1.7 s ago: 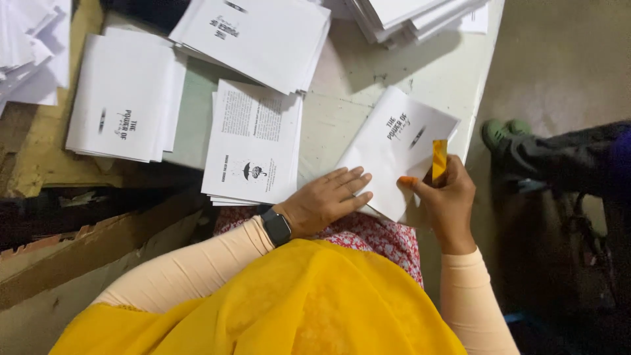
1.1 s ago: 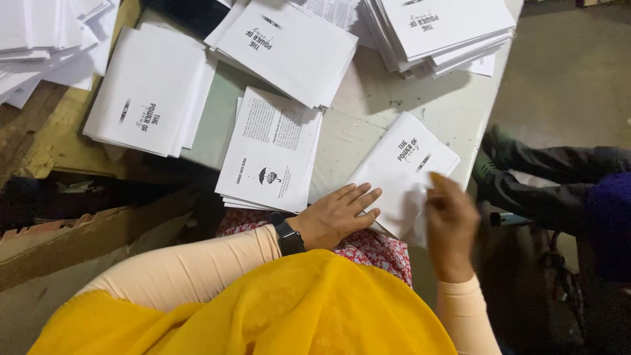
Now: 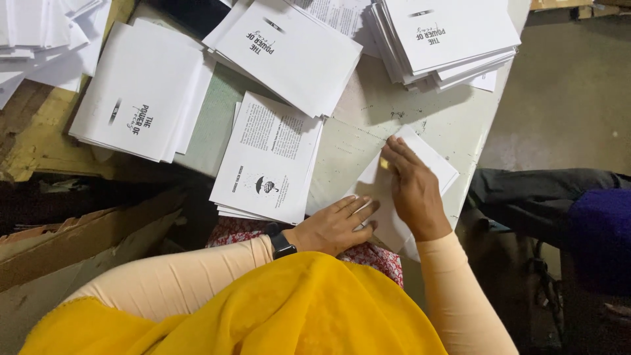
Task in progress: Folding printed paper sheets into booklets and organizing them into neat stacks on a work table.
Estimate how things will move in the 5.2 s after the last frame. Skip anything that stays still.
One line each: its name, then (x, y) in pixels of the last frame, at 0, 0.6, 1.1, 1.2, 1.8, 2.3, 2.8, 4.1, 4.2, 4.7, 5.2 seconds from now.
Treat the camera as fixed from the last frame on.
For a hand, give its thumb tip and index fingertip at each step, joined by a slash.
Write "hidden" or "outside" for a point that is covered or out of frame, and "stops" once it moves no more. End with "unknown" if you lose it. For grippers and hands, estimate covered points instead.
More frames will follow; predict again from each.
folded white sheet with "The Power Of" title: (402, 185) (399, 180) (394, 190) (395, 190) (400, 182) (398, 183) (391, 189) (430, 176) (429, 176) (428, 180) (435, 177)
small flat yellow folding tool: (385, 164) (365, 197) (342, 229) (341, 231) (355, 194) (361, 178) (408, 125) (430, 184) (427, 185) (413, 233) (429, 247)
left hand: (368, 239)/(376, 229) (369, 242)/(366, 237) (359, 247)/(357, 250) (358, 247)/(358, 248) (355, 234)/(352, 225) (363, 230)/(351, 223) (357, 229)/(380, 218) (387, 159)/(407, 153) (388, 155)/(405, 151) (396, 189)/(404, 152) (345, 194)/(363, 165)
right hand: (395, 163)/(381, 149) (379, 201)/(358, 184) (358, 240)/(327, 220) (356, 242)/(325, 223) (359, 204)/(361, 194) (369, 184)/(376, 181) (411, 133)/(422, 132) (408, 176)/(405, 175) (404, 179)/(401, 180) (389, 232)/(384, 230) (431, 251)/(436, 247)

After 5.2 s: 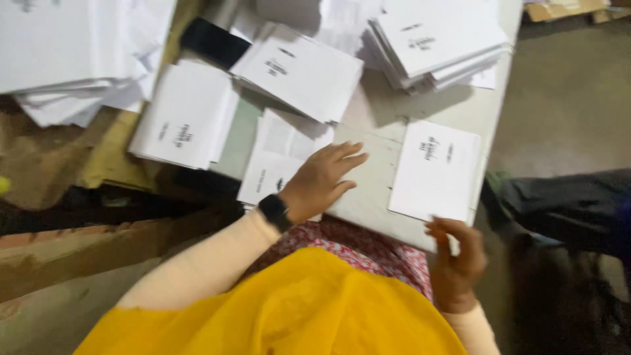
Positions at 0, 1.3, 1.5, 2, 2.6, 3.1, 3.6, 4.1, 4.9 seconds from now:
small flat yellow folding tool: (434, 225) (310, 200) (323, 192) (421, 200) (455, 205) (429, 210) (466, 219) hidden hidden
folded printed sheet with umbrella illustration: (281, 156) (289, 161) (292, 168) (370, 174) (397, 183) (321, 143) (374, 155) (390, 161) (384, 164)
left hand: (352, 183)/(365, 154) (247, 187)/(241, 174) (250, 196)/(247, 176) (317, 199)/(317, 168) (372, 219)/(380, 194) (282, 178)/(297, 201) (320, 179)/(335, 183) (363, 180)/(355, 195) (357, 188)/(343, 198)
right hand: (437, 229)/(441, 224) (316, 203)/(306, 192) (323, 194)/(319, 188) (389, 206)/(406, 182) (437, 200)/(431, 188) (415, 212)/(421, 208) (428, 215)/(442, 191) (400, 214)/(379, 189) (413, 146)/(402, 129)

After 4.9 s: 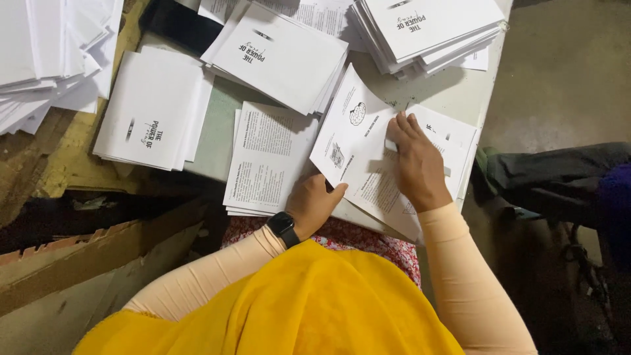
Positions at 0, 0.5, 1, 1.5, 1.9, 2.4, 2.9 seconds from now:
small flat yellow folding tool: hidden (369, 241) (451, 198) (458, 188) (455, 187) stops
folded printed sheet with umbrella illustration: (373, 158) (378, 158) (413, 182) (417, 176) stops
left hand: (345, 187)/(330, 198) (352, 191)/(337, 172) (362, 199)/(379, 187) (382, 216)/(385, 189) (373, 205)/(390, 182) (372, 214)/(397, 210) (373, 213)/(397, 212)
right hand: (402, 143)/(391, 123) (379, 235)/(352, 211) (423, 200)/(440, 192) (423, 198)/(445, 187) (421, 198)/(444, 191) (423, 197)/(442, 189) (424, 193)/(443, 187)

